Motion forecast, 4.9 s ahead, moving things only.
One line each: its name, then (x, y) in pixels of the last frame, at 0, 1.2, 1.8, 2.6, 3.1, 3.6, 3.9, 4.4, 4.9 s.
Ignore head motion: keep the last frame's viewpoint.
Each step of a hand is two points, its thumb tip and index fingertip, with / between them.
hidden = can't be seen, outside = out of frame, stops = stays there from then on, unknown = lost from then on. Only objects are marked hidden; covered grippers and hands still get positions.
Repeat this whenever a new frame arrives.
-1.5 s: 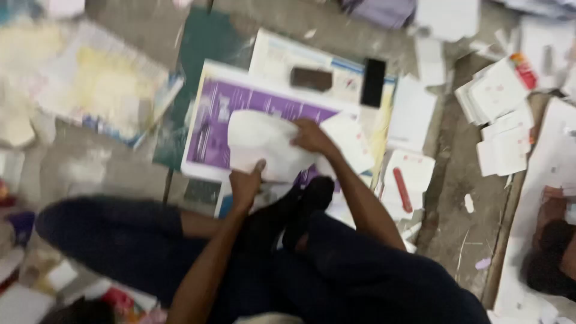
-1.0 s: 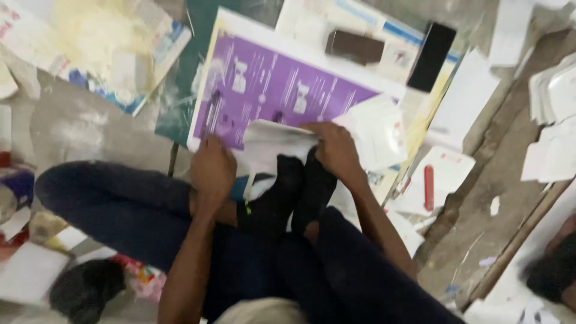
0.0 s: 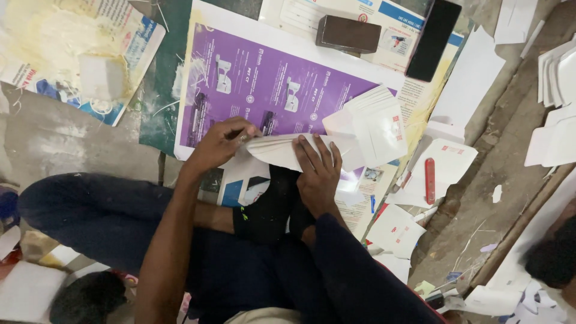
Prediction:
stack of white envelope blanks with red logos: (288, 150) (284, 143) (282, 147) (283, 143) (283, 145) (285, 144) (285, 144) (287, 140) (294, 137)
left hand: (254, 132)/(260, 135) (254, 126)/(258, 122) (255, 128)/(251, 112) (253, 134)/(259, 132) (257, 133)/(254, 121) (262, 140)/(253, 120) (259, 135)/(256, 121) (263, 134)/(259, 121) (279, 131)/(287, 130)
right hand: (310, 167)/(297, 141) (313, 170)/(299, 142) (312, 170)/(299, 144) (307, 170)/(302, 141) (304, 170)/(305, 146) (301, 169)/(307, 146) (299, 171)/(306, 147) (301, 169)/(308, 144) (347, 131)/(335, 133)

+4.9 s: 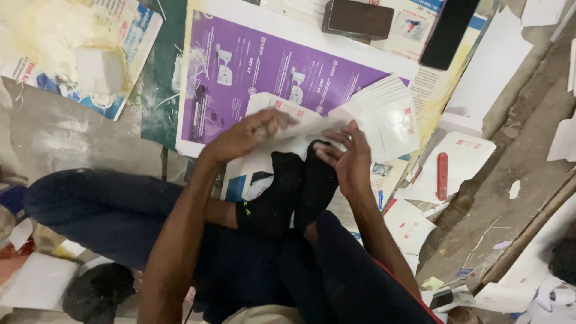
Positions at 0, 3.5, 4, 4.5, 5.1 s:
stack of white envelope blanks with red logos: (297, 133) (288, 104) (292, 99) (297, 113) (303, 113)
left hand: (281, 129)/(290, 127) (267, 112)/(265, 104) (265, 103)/(265, 97) (280, 133)/(262, 113) (279, 124)/(273, 115)

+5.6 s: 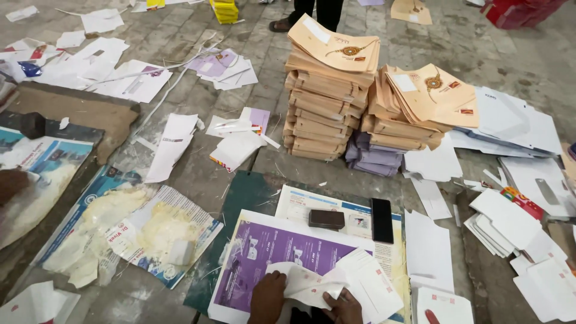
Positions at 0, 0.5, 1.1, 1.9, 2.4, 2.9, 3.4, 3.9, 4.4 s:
stack of white envelope blanks with red logos: (306, 285) (309, 287) (315, 285) (313, 284) (313, 284) (317, 289) stops
left hand: (284, 292)/(282, 284) (306, 301)/(303, 304) (306, 283)/(299, 270) (307, 289)/(298, 270) (310, 294)/(300, 267) (313, 296)/(302, 268) (309, 290)/(300, 269) (316, 292)/(307, 272) (305, 289)/(301, 276)

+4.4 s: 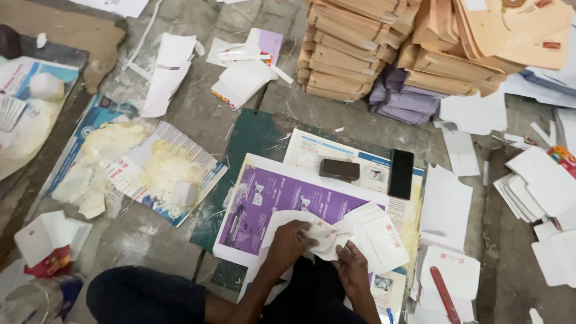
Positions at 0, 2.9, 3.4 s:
stack of white envelope blanks with red logos: (322, 237) (304, 229) (313, 226)
left hand: (309, 240)/(305, 226) (319, 249)/(311, 229) (319, 245)/(309, 226)

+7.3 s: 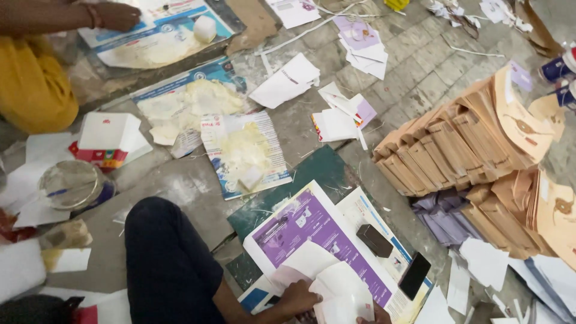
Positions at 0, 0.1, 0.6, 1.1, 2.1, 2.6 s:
stack of white envelope blanks with red logos: (337, 288) (333, 286) (341, 281) (353, 295) (348, 289) (349, 286)
left hand: (318, 299)/(309, 294) (317, 297)/(304, 290) (334, 274)/(330, 263) (352, 296)/(351, 297) (345, 281)/(340, 271) (343, 285)/(336, 275)
right hand: (355, 317)/(358, 294) (354, 313)/(359, 291) (371, 312)/(366, 292) (367, 311)/(370, 310) (360, 309)/(367, 312) (361, 311)/(364, 312)

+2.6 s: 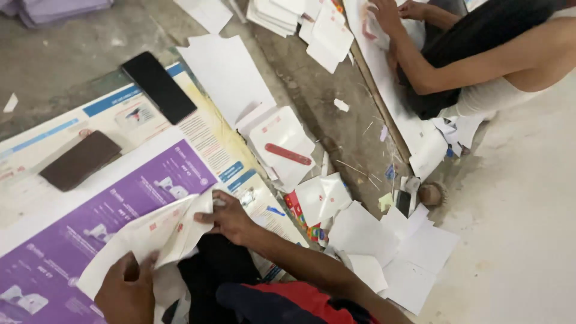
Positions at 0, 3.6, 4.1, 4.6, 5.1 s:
stack of white envelope blanks with red logos: (162, 234) (114, 276) (119, 257) (156, 218) (168, 220)
left hand: (155, 256)/(141, 261) (157, 234)/(139, 225) (166, 240)/(155, 238) (172, 241)/(145, 235) (175, 233)/(150, 227)

